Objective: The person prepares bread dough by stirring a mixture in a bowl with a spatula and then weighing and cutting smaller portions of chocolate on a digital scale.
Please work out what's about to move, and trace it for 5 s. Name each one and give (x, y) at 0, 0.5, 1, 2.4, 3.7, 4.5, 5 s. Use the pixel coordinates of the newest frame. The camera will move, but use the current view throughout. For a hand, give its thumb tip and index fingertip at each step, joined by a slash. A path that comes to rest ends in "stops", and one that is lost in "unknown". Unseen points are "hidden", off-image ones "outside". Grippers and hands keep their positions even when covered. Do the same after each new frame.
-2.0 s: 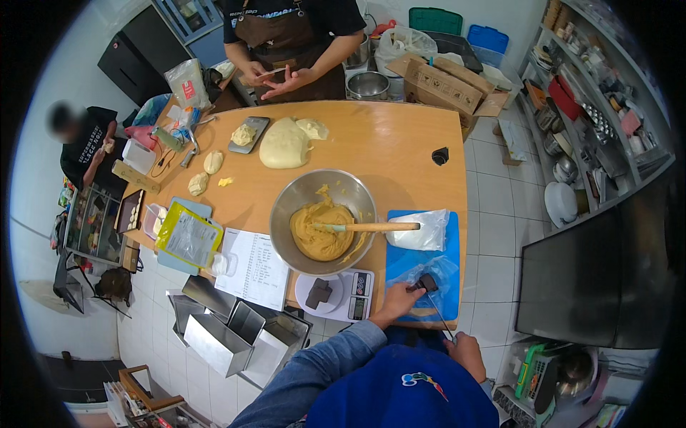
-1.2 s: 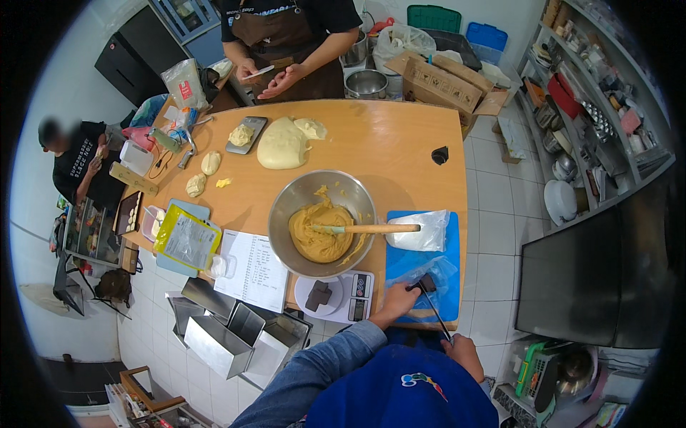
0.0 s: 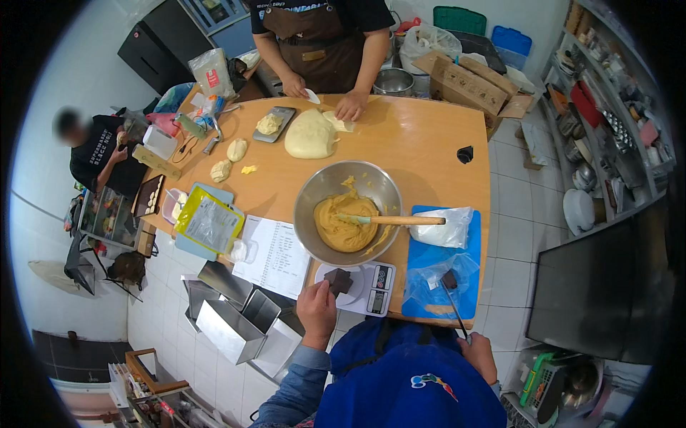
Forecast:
left hand: (329, 291)/(327, 282) (333, 300)/(334, 290) (331, 298)/(331, 290) (331, 295)/(331, 289) (322, 298)/(315, 290) (389, 307)/(382, 294) (448, 292)/(444, 280)

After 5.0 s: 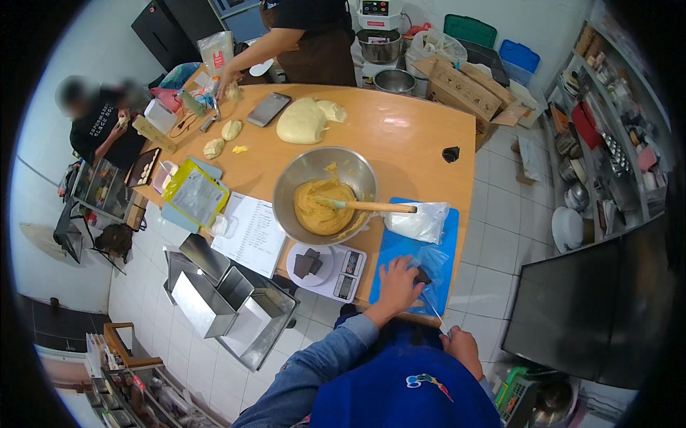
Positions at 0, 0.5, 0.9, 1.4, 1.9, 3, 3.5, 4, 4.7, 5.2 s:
kitchen knife with light teal handle: (435, 311) (438, 323) (451, 312) (451, 305) (449, 309) (430, 294) (424, 299) (425, 302) (432, 306) (420, 302)
cut dark chocolate piece: (308, 263) (308, 263) (308, 263) (308, 263) (308, 263) (308, 263) (309, 265) (307, 262) (339, 270) (305, 267)
left hand: (419, 287)/(416, 274) (417, 281)/(413, 267) (423, 288)/(423, 276) (421, 286)/(421, 266) (422, 291)/(421, 271) (305, 280)/(289, 266) (315, 276)/(298, 258) (306, 269)/(298, 260) (345, 285)/(336, 268) (312, 277)/(299, 263)
right hand: (441, 337)/(452, 339) (450, 354)/(461, 353) (449, 343)/(458, 340) (451, 335)/(457, 332) (450, 339)/(456, 337) (431, 331)/(438, 329) (422, 337)/(432, 334) (424, 339)/(433, 336) (430, 344)/(439, 340) (423, 337)/(431, 331)

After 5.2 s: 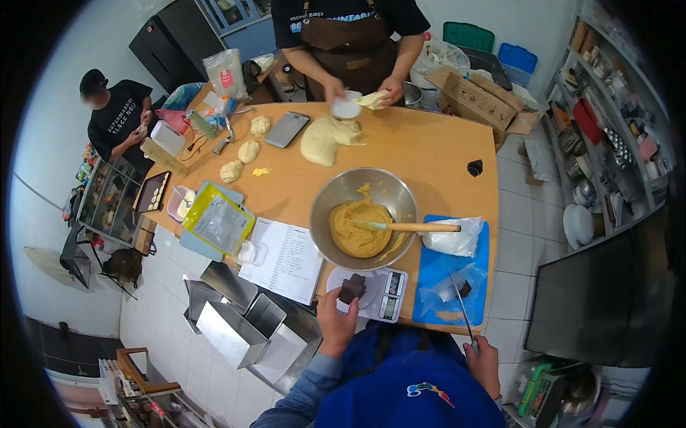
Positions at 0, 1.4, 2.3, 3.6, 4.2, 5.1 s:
kitchen knife with light teal handle: (465, 315) (441, 297) stops
small dark chocolate slab: hidden (357, 288) (414, 293) (459, 296) (458, 291) (462, 286)
right hand: (465, 346)/(472, 339) (363, 301)/(369, 289) (413, 305)/(424, 295) (457, 306)/(467, 301) (459, 301)/(466, 294) (465, 328)/(469, 318)

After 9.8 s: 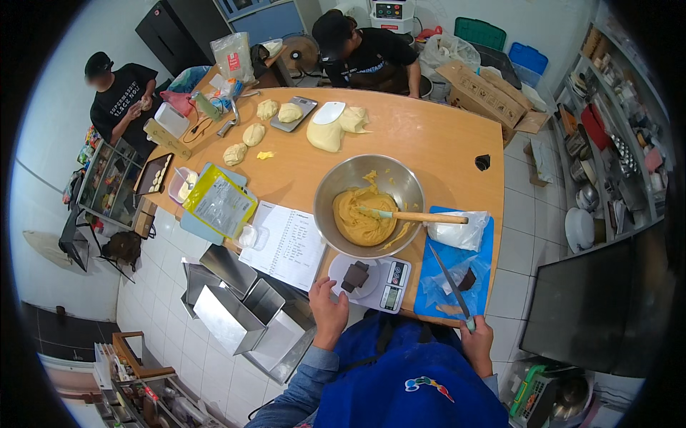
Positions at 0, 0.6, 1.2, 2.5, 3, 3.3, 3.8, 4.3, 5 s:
kitchen knife with light teal handle: (456, 290) (462, 292) (473, 290) (487, 303) (468, 297) (461, 300) (457, 302) stops
right hand: (462, 323)/(470, 322) (465, 322)/(473, 321) (470, 322)/(476, 322) (483, 334)/(489, 341) (469, 328)/(474, 325) (465, 331)/(468, 327) (462, 334)/(467, 330) stops

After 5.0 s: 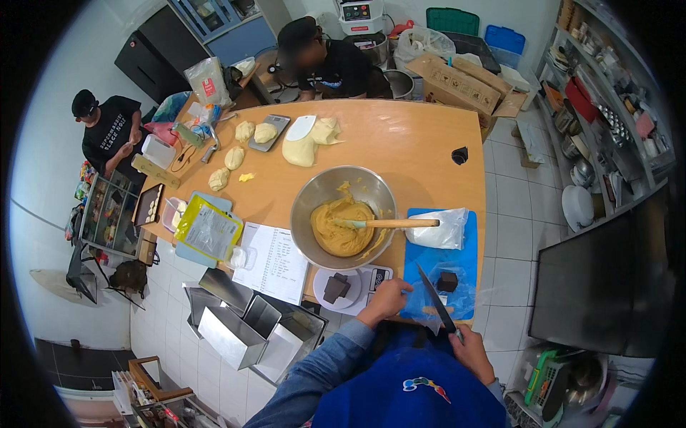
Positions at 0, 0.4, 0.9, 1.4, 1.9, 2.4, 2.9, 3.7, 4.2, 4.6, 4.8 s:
kitchen knife with light teal handle: (441, 306) (441, 299) (421, 289) (418, 282) (422, 282) (425, 287) (423, 282) (425, 279) (454, 292) (456, 311) (443, 321)
left hand: (404, 297)/(409, 288) (408, 296)/(405, 287) (412, 300)/(413, 294) (409, 299)/(412, 295) (417, 299)/(416, 299) (416, 295)/(415, 292) (416, 296)/(416, 294) (417, 290)/(418, 287) (403, 291)/(403, 286) (400, 301)/(407, 296) (400, 304)/(405, 291)
right hand: (450, 336)/(454, 331) (447, 328)/(448, 321) (429, 309)/(428, 287) (422, 306)/(417, 288) (419, 302)/(423, 290) (418, 307)/(419, 294) (416, 301)/(423, 289) (421, 299)/(429, 288) (450, 311)/(457, 306) (458, 328)/(464, 326) (457, 344)/(463, 342)

